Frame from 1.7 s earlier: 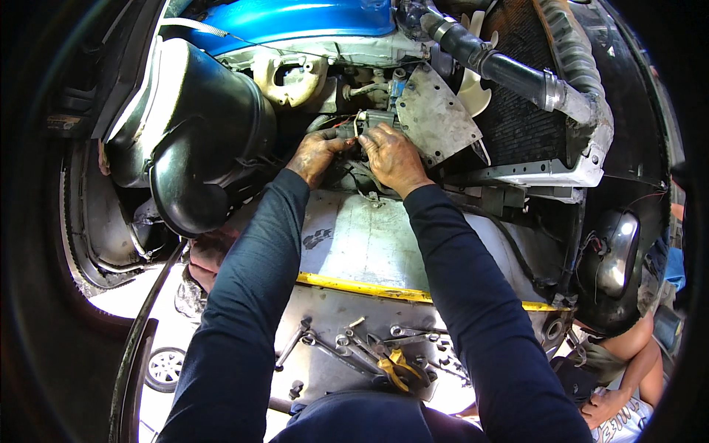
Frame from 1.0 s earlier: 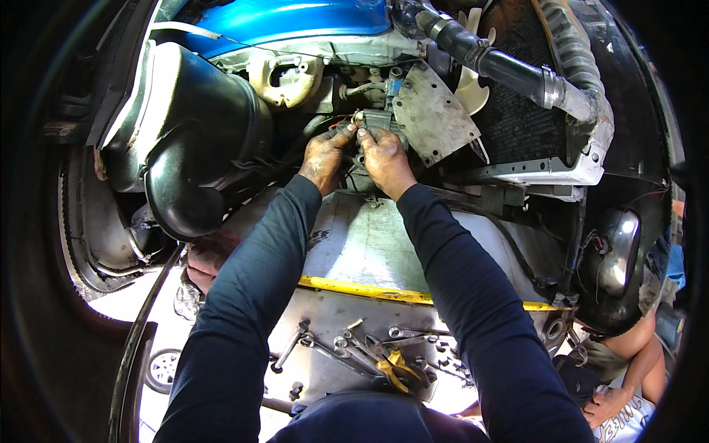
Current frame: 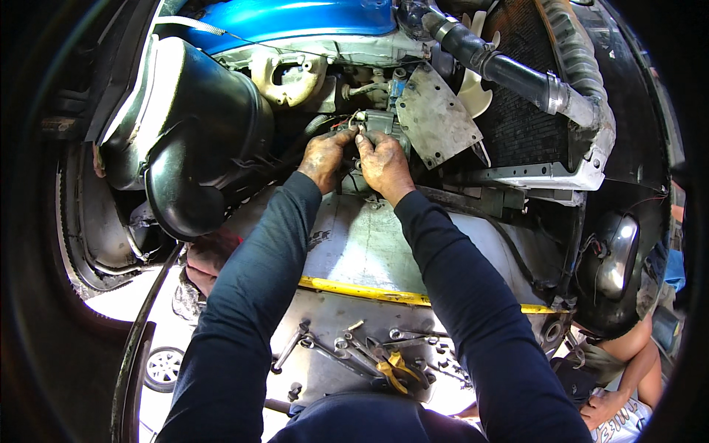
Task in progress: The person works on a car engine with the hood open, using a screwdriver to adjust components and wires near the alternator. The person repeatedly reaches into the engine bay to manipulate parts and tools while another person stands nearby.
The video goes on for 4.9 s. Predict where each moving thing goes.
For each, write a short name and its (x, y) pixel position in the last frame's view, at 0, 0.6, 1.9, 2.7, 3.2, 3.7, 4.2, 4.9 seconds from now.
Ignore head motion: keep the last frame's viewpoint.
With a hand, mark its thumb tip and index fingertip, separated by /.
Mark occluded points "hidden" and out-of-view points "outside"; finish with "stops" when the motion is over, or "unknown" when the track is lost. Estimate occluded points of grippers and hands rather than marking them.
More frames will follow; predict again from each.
left hand: (351, 130)/(361, 131) (347, 132)/(355, 133) (344, 136)/(353, 143) (343, 138)/(345, 139) (342, 138)/(348, 141) (343, 132)/(351, 132) (341, 137)/(342, 139) (342, 138)/(346, 139)
right hand: (358, 137)/(361, 142) (361, 141)/(352, 126) (349, 134)/(357, 141) (369, 139)/(366, 131) (356, 152)/(360, 145) (348, 132)/(350, 136) (364, 146)/(368, 133) (348, 140)/(346, 145)

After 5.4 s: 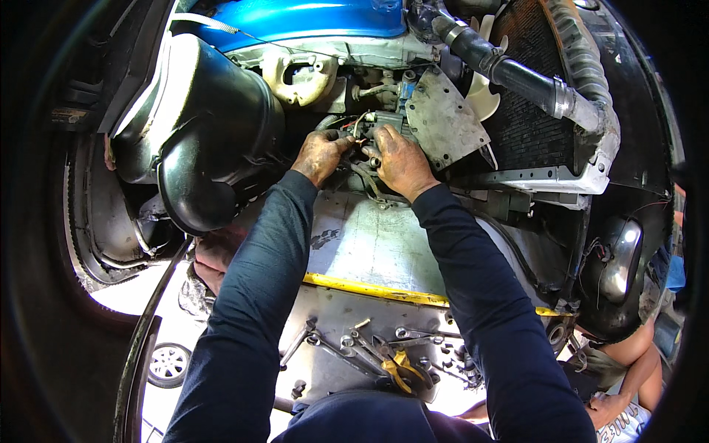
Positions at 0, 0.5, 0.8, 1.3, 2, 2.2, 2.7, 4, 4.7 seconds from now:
yellow-handled pliers: (395, 362) (395, 362) (395, 362) (395, 362) (395, 362) (395, 362) (391, 357) (361, 139) (361, 136)
thin red and white alternator wires: (357, 132) (356, 131) (356, 131) (353, 131) (349, 123) (351, 122) (344, 119) (348, 130) (351, 125)
right hand: (372, 153)/(376, 138) (359, 145)/(365, 147) (363, 136)/(358, 145) (365, 150)/(367, 137) (391, 129)/(407, 137) (424, 311)/(434, 287) (394, 386)/(407, 367) (371, 182)/(372, 146) (365, 167)/(371, 144)

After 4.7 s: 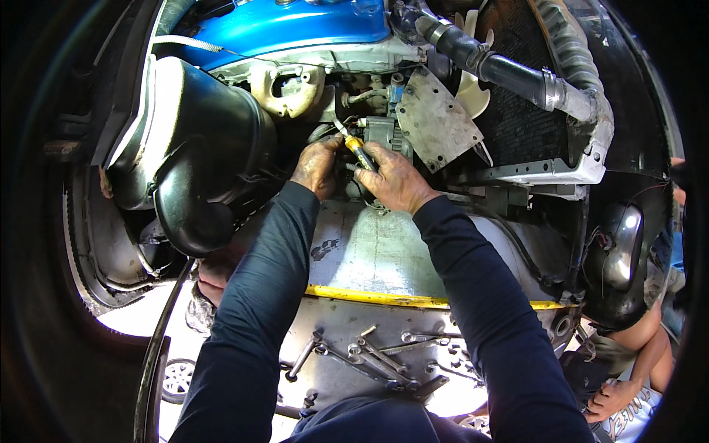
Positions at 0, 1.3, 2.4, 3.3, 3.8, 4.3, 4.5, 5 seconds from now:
yellow-handled pliers: (353, 144) (369, 145) (355, 144) stops
right hand: (360, 174)/(365, 151) (371, 153)/(366, 155) (366, 176)/(367, 159) (368, 182)/(364, 153) (369, 183)/(362, 155) (360, 172)/(364, 161) (354, 169)/(357, 164) (362, 171)/(362, 164)

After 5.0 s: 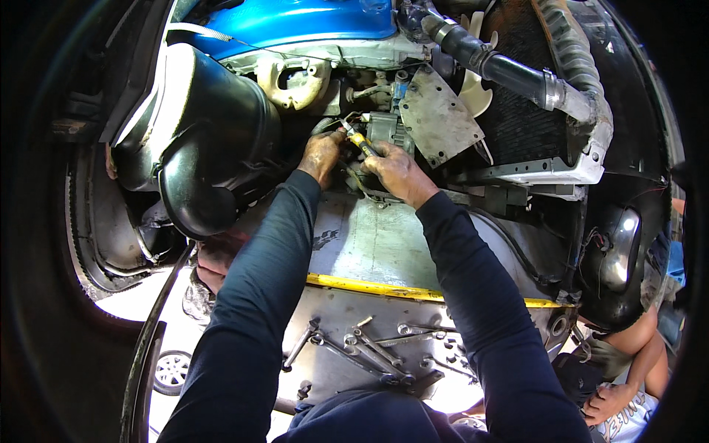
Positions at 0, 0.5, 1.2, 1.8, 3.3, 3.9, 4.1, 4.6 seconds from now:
yellow-handled pliers: (357, 138) (354, 132) (356, 142) (358, 137) (379, 128) stops
left hand: (345, 130)/(353, 136) (340, 131)/(350, 134) (340, 136)/(352, 135) (343, 126)/(350, 129) (339, 148)/(347, 150) (344, 140)/(357, 148) (341, 137)/(355, 142) (315, 146)/(319, 146)
right hand: (364, 164)/(364, 157) (371, 166)/(370, 144) (370, 172)/(369, 147) (357, 165)/(365, 165) (378, 149)/(388, 141) (381, 155)/(386, 154) stops

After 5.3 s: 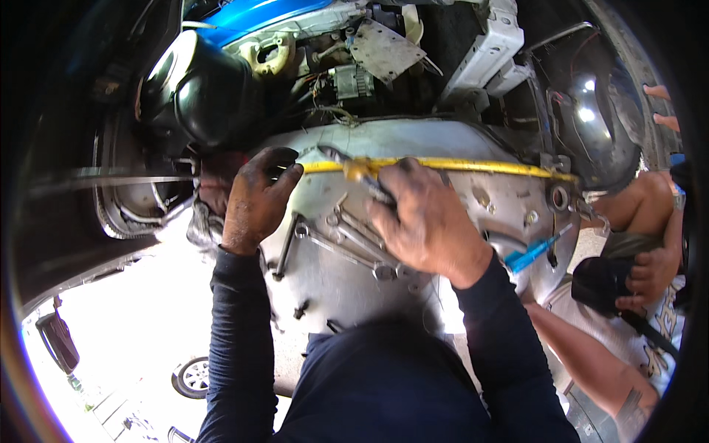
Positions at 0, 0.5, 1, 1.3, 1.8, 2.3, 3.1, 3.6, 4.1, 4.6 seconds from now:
yellow-handled pliers: (361, 172) (362, 266) stops
roll of black electrical tape: (559, 198) (559, 198) (559, 198) (559, 198) (557, 191) (435, 235) (348, 124) (329, 95) (332, 98) (335, 86)
left hand: (296, 166)/(291, 156) (294, 280)/(287, 266) (245, 279)/(227, 257) (266, 251)/(245, 223) (263, 251)/(243, 223) (322, 278)/(315, 245) (318, 126)/(309, 116) (313, 111)/(309, 108) (320, 107)/(326, 111) (326, 103)/(321, 116)
right hand: (381, 209)/(383, 189) (386, 289)/(393, 265) (448, 304)/(460, 287) (447, 305)/(461, 286) (543, 198)/(554, 194) (438, 268)/(443, 236) (347, 97)/(339, 117) (336, 97)/(345, 93) (336, 104)/(336, 96) (330, 94)/(338, 87)

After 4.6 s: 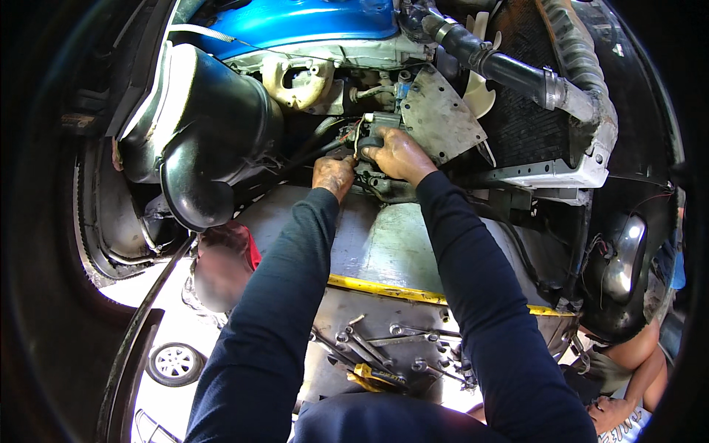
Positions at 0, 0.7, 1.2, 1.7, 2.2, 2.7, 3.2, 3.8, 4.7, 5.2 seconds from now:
roll of black electrical tape: (370, 143) (363, 156) (338, 152) (340, 157) (343, 153) (334, 149) (340, 156) (340, 152) (337, 148) (339, 159)
left hand: (354, 156)/(344, 168) (350, 152)/(343, 160) (351, 157)/(346, 159) (355, 164)/(344, 164) (348, 155)/(342, 158) (352, 160)/(341, 164) (349, 166)/(343, 167) (361, 153)/(350, 157) (350, 161)/(340, 171) (344, 171)/(339, 170)
right hand: (362, 151)/(372, 140) (361, 164)/(365, 157) (364, 136)/(356, 131) (362, 149)/(374, 152) (355, 156)/(360, 157) (364, 128)/(361, 132) (359, 159)/(369, 156) (365, 140)/(363, 140) (357, 142)/(351, 149) (356, 168)/(361, 163)

